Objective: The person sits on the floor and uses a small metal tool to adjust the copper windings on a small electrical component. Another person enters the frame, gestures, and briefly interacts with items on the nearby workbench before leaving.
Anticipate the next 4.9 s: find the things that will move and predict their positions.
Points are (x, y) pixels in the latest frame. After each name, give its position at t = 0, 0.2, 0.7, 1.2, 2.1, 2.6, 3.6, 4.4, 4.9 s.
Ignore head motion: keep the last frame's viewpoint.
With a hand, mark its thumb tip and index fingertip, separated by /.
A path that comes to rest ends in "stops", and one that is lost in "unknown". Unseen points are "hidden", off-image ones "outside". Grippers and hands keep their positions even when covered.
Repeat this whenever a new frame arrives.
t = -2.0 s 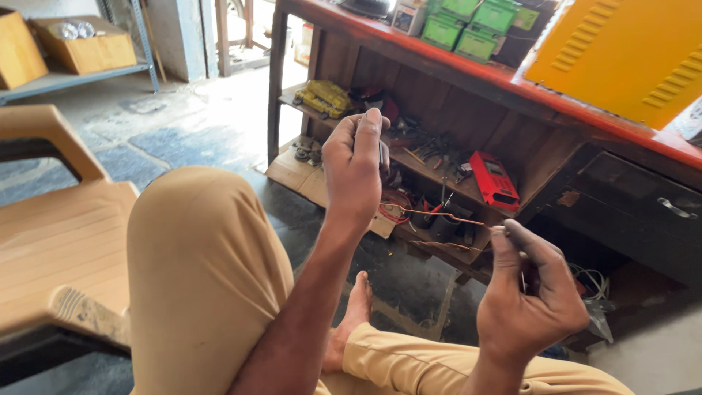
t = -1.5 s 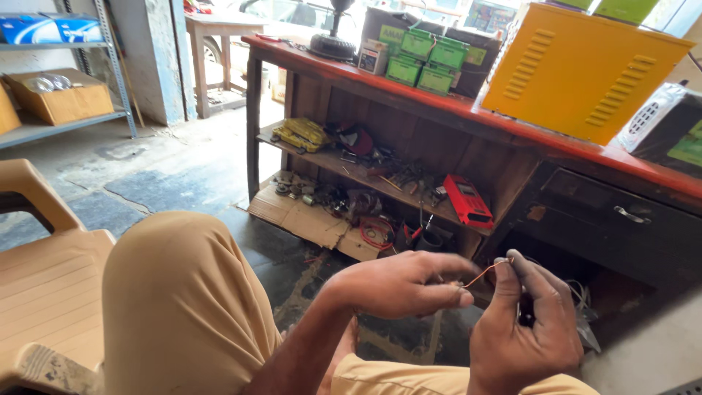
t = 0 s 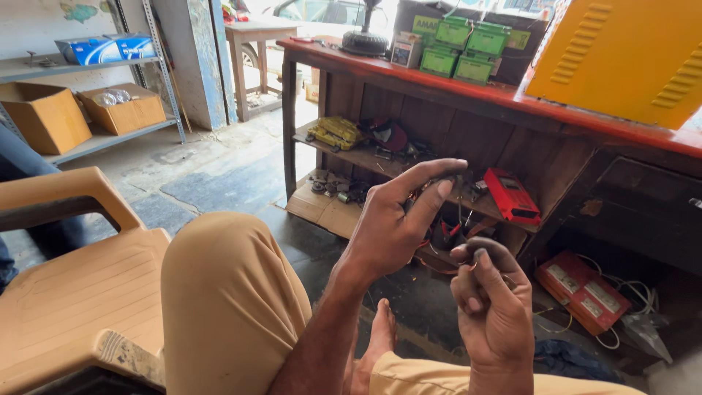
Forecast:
small motor armature with copper windings: (422, 195) (402, 192) (363, 186) (353, 184) (352, 186) (412, 204) (427, 212) (475, 240) (474, 254)
thin copper wire: (439, 255) (434, 263) (416, 241) (424, 241) (401, 247) (404, 263) (411, 305) (449, 318) (443, 354)
left hand: (445, 188)/(458, 163) (430, 177)/(439, 156) (351, 151)/(363, 142) (338, 150)/(349, 142) (329, 158)/(345, 151) (407, 170)/(424, 160) (400, 160)/(440, 188) (453, 185)/(489, 238) (476, 201)/(484, 256)
right hand: (487, 253)/(474, 242) (478, 256)/(470, 236) (470, 257)/(455, 251) (517, 248)/(504, 243) (591, 300)/(582, 281) (417, 247)/(421, 225) (436, 259)/(441, 245) (490, 264)/(493, 256) (487, 259)/(491, 252)

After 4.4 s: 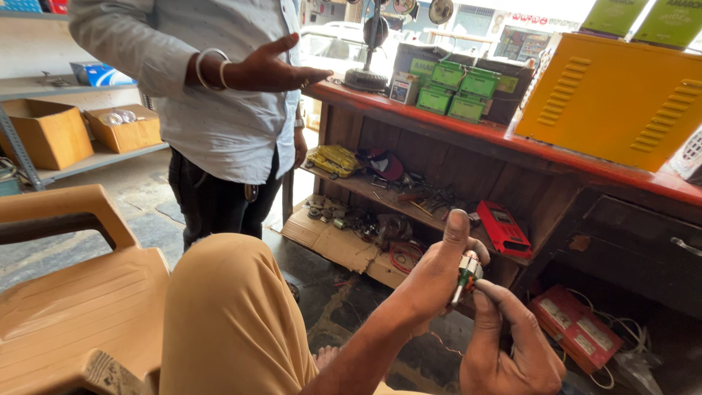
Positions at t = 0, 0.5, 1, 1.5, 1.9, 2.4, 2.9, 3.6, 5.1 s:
small motor armature with copper windings: (468, 269) (468, 282) (469, 288) (481, 270) (496, 287) (463, 271) (497, 291) (485, 276) (429, 259)
flat metal strip tool with a hole: hidden hidden hidden hidden hidden hidden hidden (545, 336) (469, 323)
thin copper wire: (443, 343) (436, 380) hidden hidden hidden hidden (459, 386) hidden hidden
left hand: (449, 217)/(481, 268) (469, 232)/(477, 285) (491, 258)/(471, 254) (479, 291)/(503, 256) (498, 294)/(516, 279) (453, 292)/(480, 253) (471, 318)/(509, 238) (490, 238)/(505, 269) (422, 208)/(445, 236)
right hand: (482, 293)/(485, 285) (479, 287)/(483, 281) (481, 289)/(483, 282) (499, 281)/(502, 270) (481, 257)/(487, 251) (482, 278)/(498, 277) (524, 297)/(532, 305) (516, 296)/(519, 290) (446, 284)/(456, 276)

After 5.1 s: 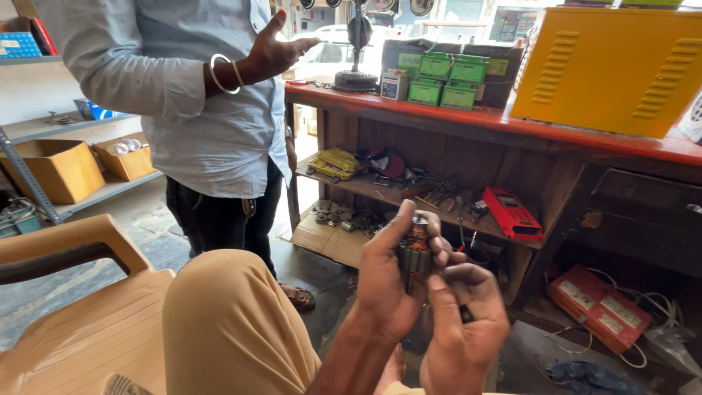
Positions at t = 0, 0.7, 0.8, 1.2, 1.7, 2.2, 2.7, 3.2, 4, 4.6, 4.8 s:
small motor armature with copper windings: (415, 255) (402, 247) (403, 245) (399, 240) (356, 221) (416, 257) (519, 307) (482, 279) (443, 289) (445, 293) (449, 280)
flat metal strip tool with a hole: (465, 315) hidden hidden hidden hidden (534, 323) (621, 372) (571, 330) (491, 319) stops
left hand: (402, 203)/(428, 229) (377, 198)/(411, 221) (375, 199)/(410, 217) (378, 196)/(410, 215) (324, 181)/(357, 198) (401, 196)/(431, 237) (573, 327)/(569, 329) (536, 297)/(535, 299) (457, 238)/(462, 270) (462, 244)/(462, 279) (484, 269)/(482, 296)
right hand: (438, 277)/(447, 268) (421, 279)/(421, 264) (417, 282)/(418, 267) (402, 288)/(403, 265) (459, 299)/(455, 259) (559, 302)/(553, 275) (684, 340)/(663, 304) (604, 318)/(574, 296) (486, 316)/(498, 297) (489, 325)/(504, 306) (504, 321)/(519, 304)

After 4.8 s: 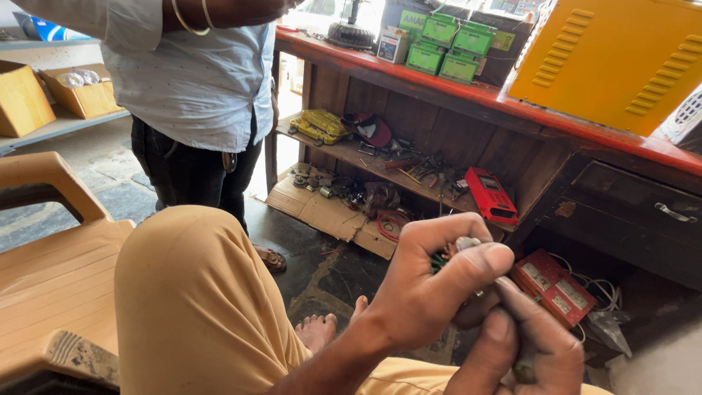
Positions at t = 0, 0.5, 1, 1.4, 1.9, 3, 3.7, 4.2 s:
small motor armature with copper windings: (452, 261) (444, 276) (439, 250) (446, 247) (438, 272) (437, 239) (430, 240) (410, 222)
flat metal strip tool with a hole: (481, 309) (476, 311) (498, 333) (497, 325) (485, 327) (497, 303) (473, 291) (529, 291)
left hand: (495, 253)/(485, 282) (466, 219)/(462, 263) (486, 236)/(475, 273) (488, 235)/(475, 264) (458, 212)/(453, 258) (464, 214)/(465, 249) (447, 202)/(440, 243) (401, 169)/(428, 197)
right hand: (503, 310)/(517, 292) (482, 311)/(508, 308) (477, 305)/(495, 302) (473, 290)/(482, 289) (472, 300)/(490, 293) (474, 278)/(480, 269) (448, 267)/(454, 255) (522, 293)/(520, 290)

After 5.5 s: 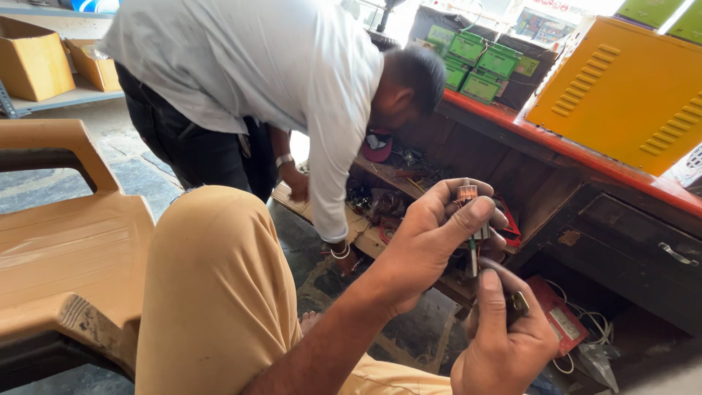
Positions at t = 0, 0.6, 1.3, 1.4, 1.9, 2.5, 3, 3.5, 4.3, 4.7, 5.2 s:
small motor armature with copper windings: (473, 219) (462, 229) (492, 273) (494, 276) (500, 292) (489, 283) (516, 276) (491, 291) (481, 276) (489, 282) (495, 274)
flat metal strip tool with a hole: (517, 304) (508, 323) (538, 339) (541, 338) (545, 326) (526, 328) (539, 329) (541, 350) (532, 344) (533, 343) (560, 364)
thin copper wire: hidden (426, 385) (464, 381) hidden hidden hidden hidden hidden hidden hidden hidden
left hand: (483, 201)/(489, 195) (494, 229)/(480, 192) (526, 247)/(514, 266) (524, 255)/(521, 268) (534, 286)/(547, 275) (496, 327)/(525, 226) (499, 303)/(561, 261) (530, 255)/(522, 288) (503, 221)/(511, 273) (503, 250)/(527, 267) (477, 278)/(524, 259)
right hand: (487, 276)/(482, 266) (468, 290)/(474, 277) (507, 290)/(515, 290) (510, 291)/(524, 289) (525, 291)/(526, 280) (502, 291)/(507, 281) (499, 296)/(508, 297) (512, 301)/(516, 300) (496, 289)/(510, 288) (500, 289)/(511, 288) (542, 314)/(530, 298)

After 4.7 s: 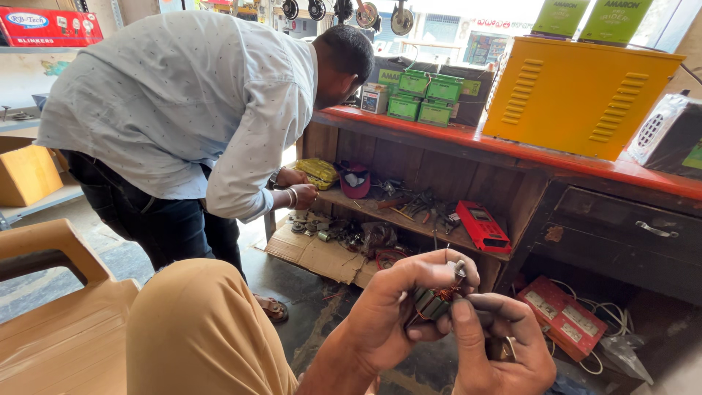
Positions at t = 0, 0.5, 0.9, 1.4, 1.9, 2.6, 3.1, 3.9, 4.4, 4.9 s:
small motor armature with copper windings: (438, 301) (443, 292) (440, 296) (350, 233) (328, 222) (443, 273) (482, 282) (485, 266) (487, 272) (487, 274)
flat metal strip tool with a hole: (502, 350) (531, 365) (541, 369) (490, 327) (583, 345) (488, 330) (540, 328) (535, 334) (531, 338) (529, 339)
thin copper wire: hidden hidden (464, 308) (409, 246) (435, 249) (442, 322) (449, 387) outside outside outside
left hand: (443, 269)/(469, 279) (427, 299)/(466, 272) (428, 280)/(474, 268) (344, 224)/(360, 196) (324, 216)/(335, 193) (441, 260)/(467, 249) (458, 272)/(495, 240) (467, 262)/(484, 244) (462, 256)/(489, 247) (463, 258)/(488, 246)
right hand: (463, 303)/(474, 299) (504, 319)/(494, 305) (523, 319)/(496, 298) (477, 301)/(457, 279) (590, 312)/(575, 298) (453, 284)/(463, 269) (517, 284)/(509, 274) (525, 297)/(500, 274) (502, 294)/(500, 279) (501, 295)/(499, 280)

